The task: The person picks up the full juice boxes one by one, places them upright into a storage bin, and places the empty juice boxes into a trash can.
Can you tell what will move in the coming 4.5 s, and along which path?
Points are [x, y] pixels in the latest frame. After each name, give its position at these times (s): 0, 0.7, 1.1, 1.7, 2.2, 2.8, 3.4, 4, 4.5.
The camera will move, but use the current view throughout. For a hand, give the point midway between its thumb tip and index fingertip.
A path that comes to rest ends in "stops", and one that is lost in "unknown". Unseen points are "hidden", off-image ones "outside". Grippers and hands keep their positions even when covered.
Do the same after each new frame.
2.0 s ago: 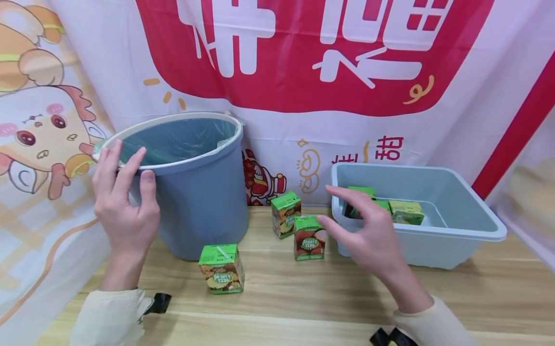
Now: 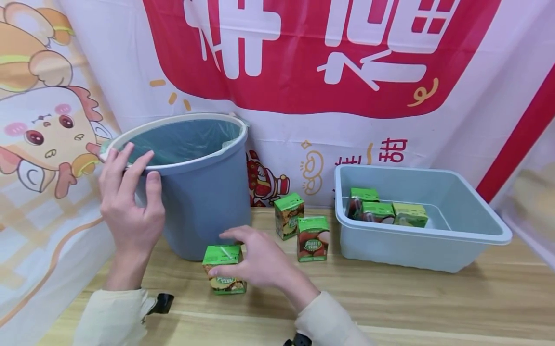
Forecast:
green pineapple juice box: [225, 269] [226, 267] [228, 257] [246, 220] [257, 193] [262, 177] [251, 133] [226, 128] [204, 134]
right hand: [210, 252] [216, 253] [225, 241] [249, 206] [269, 184] [283, 170] [279, 131] [248, 126] [223, 131]

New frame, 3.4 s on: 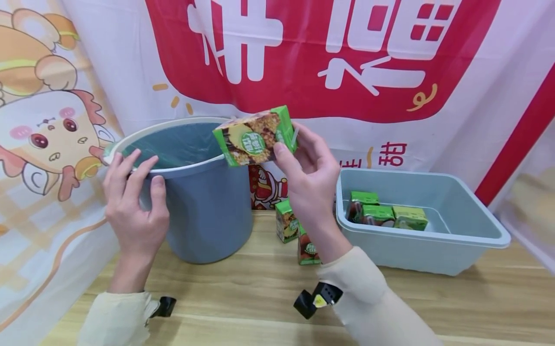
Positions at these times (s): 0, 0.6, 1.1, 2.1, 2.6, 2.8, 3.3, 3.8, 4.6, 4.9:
green pineapple juice box: [255, 137] [230, 132] [208, 138] [202, 147] [203, 153] [201, 153] hidden hidden hidden hidden
right hand: [281, 135] [251, 130] [227, 135] [208, 142] [204, 145] [204, 146] [201, 156] [231, 166] [281, 200] [285, 208]

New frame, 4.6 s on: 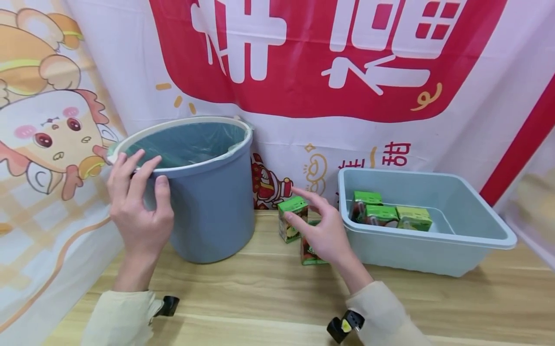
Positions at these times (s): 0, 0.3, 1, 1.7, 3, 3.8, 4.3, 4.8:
green and red lychee juice box: [310, 248] [310, 248] [305, 247] [298, 249] [290, 241] [279, 229] [272, 205] [265, 168]
right hand: [284, 200] [288, 208] [287, 218] [286, 228] [285, 225] [282, 208] [280, 182] [286, 149]

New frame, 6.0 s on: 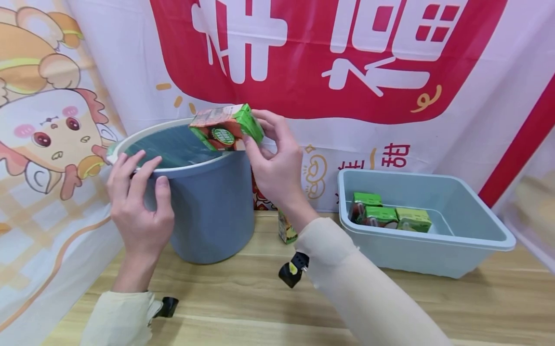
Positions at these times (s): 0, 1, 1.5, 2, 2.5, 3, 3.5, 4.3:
green and red lychee juice box: [225, 129] [209, 145] [216, 147] hidden hidden hidden hidden hidden
right hand: [244, 124] [217, 134] [217, 139] [219, 141] [220, 145] [242, 149] [283, 187] [279, 210]

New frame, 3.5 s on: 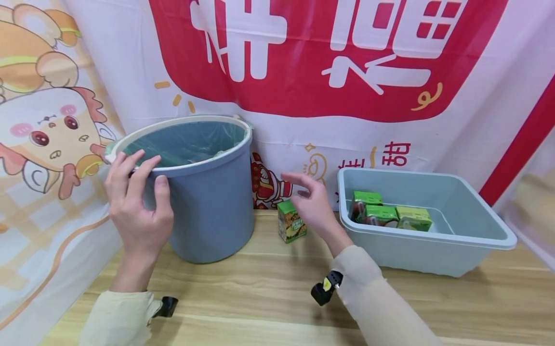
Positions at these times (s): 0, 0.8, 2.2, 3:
green pineapple juice box: [291, 221] [291, 223] [280, 151] [232, 127]
right hand: [282, 186] [279, 210] [302, 131] [255, 111]

